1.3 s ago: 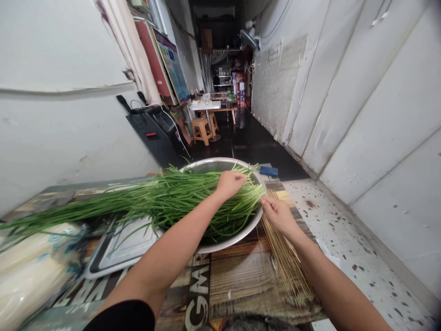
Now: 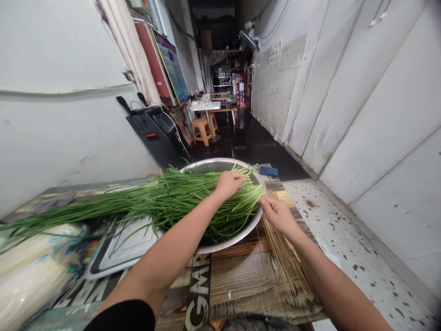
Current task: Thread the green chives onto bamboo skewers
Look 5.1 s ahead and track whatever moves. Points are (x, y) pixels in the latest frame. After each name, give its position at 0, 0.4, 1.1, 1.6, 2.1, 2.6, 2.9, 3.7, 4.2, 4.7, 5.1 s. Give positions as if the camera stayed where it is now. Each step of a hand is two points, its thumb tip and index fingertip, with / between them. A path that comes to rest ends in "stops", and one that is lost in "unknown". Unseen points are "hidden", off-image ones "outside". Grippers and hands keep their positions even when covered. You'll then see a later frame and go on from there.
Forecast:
left hand: (245, 179)/(247, 179) (245, 179)/(248, 179) (241, 181)/(246, 182) (240, 182)/(242, 184) (242, 180)/(246, 182) (243, 180)/(247, 179) (247, 184)/(251, 184) (240, 182)/(239, 184) (244, 180)/(247, 181) stops

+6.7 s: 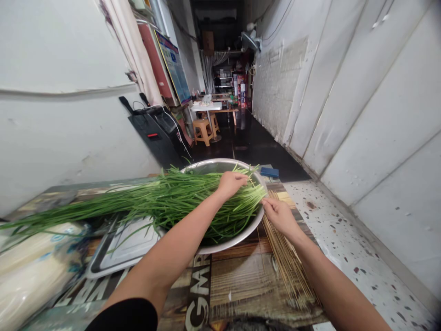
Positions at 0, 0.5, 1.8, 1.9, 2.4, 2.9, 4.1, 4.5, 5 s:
left hand: (247, 180)/(248, 181) (247, 180)/(249, 179) (244, 179)/(246, 178) (245, 179)/(247, 179) (245, 179)/(248, 179) (245, 179)/(248, 179) (248, 183)/(250, 181) (237, 179)/(237, 178) (237, 179)/(238, 181)

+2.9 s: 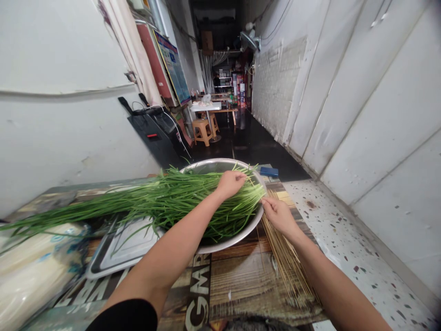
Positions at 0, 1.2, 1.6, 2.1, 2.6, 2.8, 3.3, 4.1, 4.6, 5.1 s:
left hand: (244, 179)/(247, 179) (247, 183)/(250, 181) (236, 178)/(236, 178) (236, 178)/(237, 181) (244, 179)/(247, 179) stops

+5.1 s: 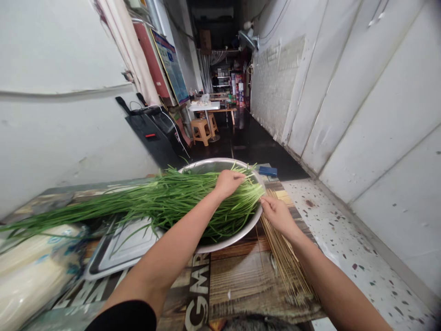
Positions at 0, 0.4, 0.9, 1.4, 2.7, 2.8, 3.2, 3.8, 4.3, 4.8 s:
left hand: (243, 179)/(246, 177) (248, 186)/(252, 186) (245, 184)/(237, 192) (239, 184)/(242, 183) (243, 179)/(246, 180) (243, 179)/(246, 180) (243, 179)/(246, 179) (246, 184)/(251, 184) (238, 182)/(235, 182) (236, 180)/(239, 180)

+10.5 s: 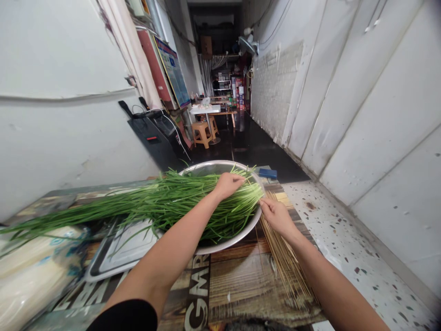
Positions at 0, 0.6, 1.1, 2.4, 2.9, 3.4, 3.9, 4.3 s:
left hand: (244, 181)/(245, 180) (244, 181)/(246, 180) (246, 183)/(249, 182) (244, 180)/(245, 179) (244, 180)/(246, 179) (245, 181)/(247, 179) (233, 180)/(239, 179) (231, 179)/(232, 176)

